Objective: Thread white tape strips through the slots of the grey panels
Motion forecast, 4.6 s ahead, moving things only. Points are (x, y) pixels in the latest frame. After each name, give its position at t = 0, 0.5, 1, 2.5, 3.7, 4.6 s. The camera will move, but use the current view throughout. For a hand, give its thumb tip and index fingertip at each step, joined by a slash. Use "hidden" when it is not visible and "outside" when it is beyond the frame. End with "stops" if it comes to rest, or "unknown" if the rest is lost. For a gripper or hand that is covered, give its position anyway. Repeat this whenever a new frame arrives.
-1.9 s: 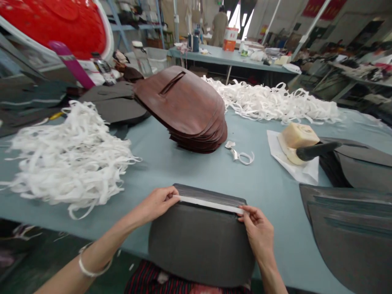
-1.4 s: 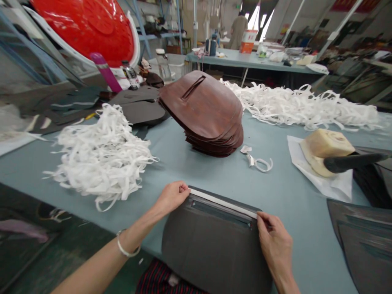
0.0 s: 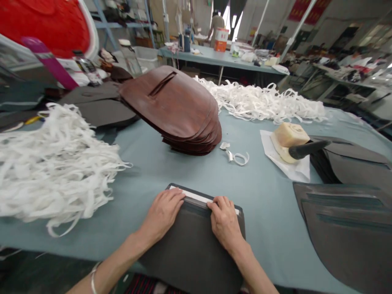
white tape strip: (199, 198) (207, 204) (208, 207) (203, 205) stops
white tape strip: hidden hidden hidden (123, 213) (197, 219) (194, 224)
left hand: (180, 202)/(185, 195) (173, 193)/(179, 188) (177, 201)/(182, 197) (85, 198)/(99, 190) (171, 208)/(173, 210) (180, 227)/(180, 233)
right hand: (214, 210)/(207, 206) (189, 195)/(183, 190) (198, 205)/(192, 200) (142, 223)/(140, 231) (223, 230)/(224, 234) (195, 227)/(190, 216)

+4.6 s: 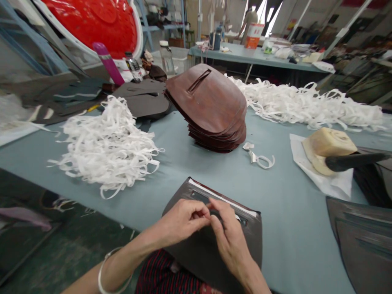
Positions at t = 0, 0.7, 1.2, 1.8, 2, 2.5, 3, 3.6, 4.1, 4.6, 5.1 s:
grey slotted panel with brown reverse: (208, 243) (208, 243) (208, 243) (208, 243) (208, 243) (208, 243) (208, 234) (210, 237) (208, 240) (197, 224) (202, 223)
white tape strip: (223, 198) (223, 198) (223, 198) (223, 198) (223, 198) (223, 198) (220, 196) (222, 200) (223, 201) (214, 190) (223, 195)
white tape strip: (216, 214) (215, 212) (216, 211) (219, 213) (217, 211) (218, 211) (213, 208) (217, 212) (214, 215) (204, 199) (209, 201)
left hand: (203, 214)/(202, 219) (188, 196)/(188, 200) (185, 196)/(187, 199) (187, 206)/(194, 199) (183, 214)/(202, 203) (199, 219)/(213, 207) (195, 199)/(205, 185) (200, 195)/(206, 188) (194, 195)/(188, 181) (188, 181)/(188, 167) (187, 193)/(189, 186)
right hand: (217, 217)/(212, 207) (243, 228)/(242, 232) (244, 226)/(245, 235) (252, 229)/(250, 236) (253, 231)/(251, 236) (251, 230)/(249, 231) (229, 199)/(222, 192) (232, 209)/(227, 208) (209, 209)/(207, 204) (216, 208)/(218, 209) (205, 189)/(201, 190)

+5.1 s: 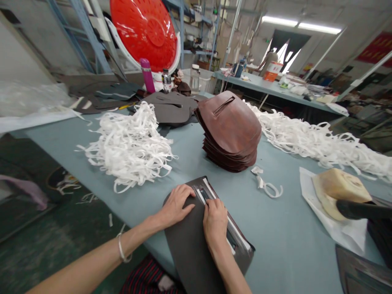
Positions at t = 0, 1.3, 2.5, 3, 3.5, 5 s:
grey slotted panel with brown reverse: (202, 241) (198, 240) (200, 243) (199, 234) (203, 215) (201, 212)
white tape strip: (228, 216) (225, 215) (226, 218) (225, 216) (213, 238) (198, 244)
white tape strip: (213, 219) (209, 213) (213, 224) (211, 216) (206, 220) (201, 223)
left hand: (193, 205)/(196, 198) (194, 207)/(206, 201) (205, 223)/(209, 205) (219, 268)/(230, 255) (177, 218)/(194, 213) (169, 200)/(174, 190)
right hand: (210, 205)/(206, 205) (211, 223)/(207, 214) (233, 265)/(233, 258) (236, 265)/(232, 261) (214, 259)/(216, 241) (256, 222)/(250, 217)

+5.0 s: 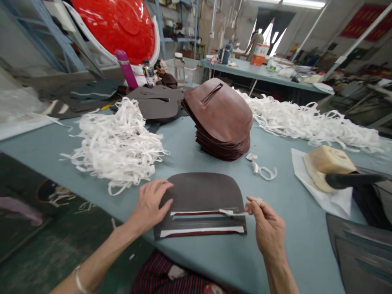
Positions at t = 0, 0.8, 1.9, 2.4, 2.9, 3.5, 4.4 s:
grey slotted panel with brown reverse: (201, 203) (206, 205) (206, 205) (206, 205) (206, 205) (204, 195) (202, 206)
white tape strip: (202, 231) (200, 232) (200, 232) (200, 232) (200, 232) (192, 212) (210, 232)
white tape strip: (202, 212) (205, 214) (205, 214) (205, 214) (205, 214) (195, 197) (202, 206)
white tape strip: (238, 213) (201, 221) (202, 225) (203, 224) (202, 223) (194, 207) (205, 219)
left hand: (167, 196)/(172, 185) (176, 206)/(179, 206) (168, 213)/(171, 211) (173, 225)/(179, 215) (176, 236)/(186, 220) (178, 208)/(182, 197) (172, 205)/(176, 193)
right hand: (253, 204)/(248, 200) (229, 232)/(223, 236) (232, 234)/(234, 241) (237, 235)/(237, 242) (237, 236)/(237, 238) (214, 213)/(211, 218) (181, 200)/(173, 198)

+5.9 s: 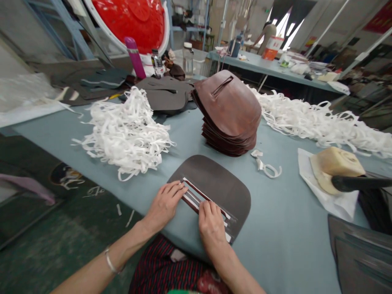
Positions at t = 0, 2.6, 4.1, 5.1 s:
grey slotted panel with brown reverse: (209, 198) outside hidden hidden
grey slotted panel: (366, 268) (366, 268) (213, 225) (216, 234)
right hand: (204, 212)/(200, 206) outside unknown

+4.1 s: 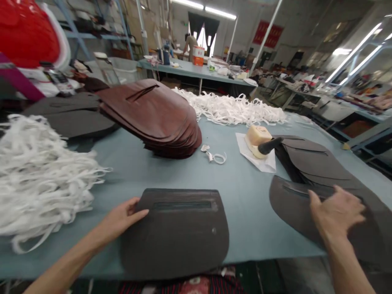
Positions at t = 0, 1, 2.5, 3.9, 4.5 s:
grey slotted panel: (176, 233) (178, 240) (185, 232) stops
white tape strip: (219, 158) (219, 158) (223, 163) (162, 206) (182, 227)
left hand: (148, 211)/(149, 204) (150, 215)/(151, 212) (179, 190)/(181, 185) (176, 196)/(175, 202) (180, 231)/(179, 229)

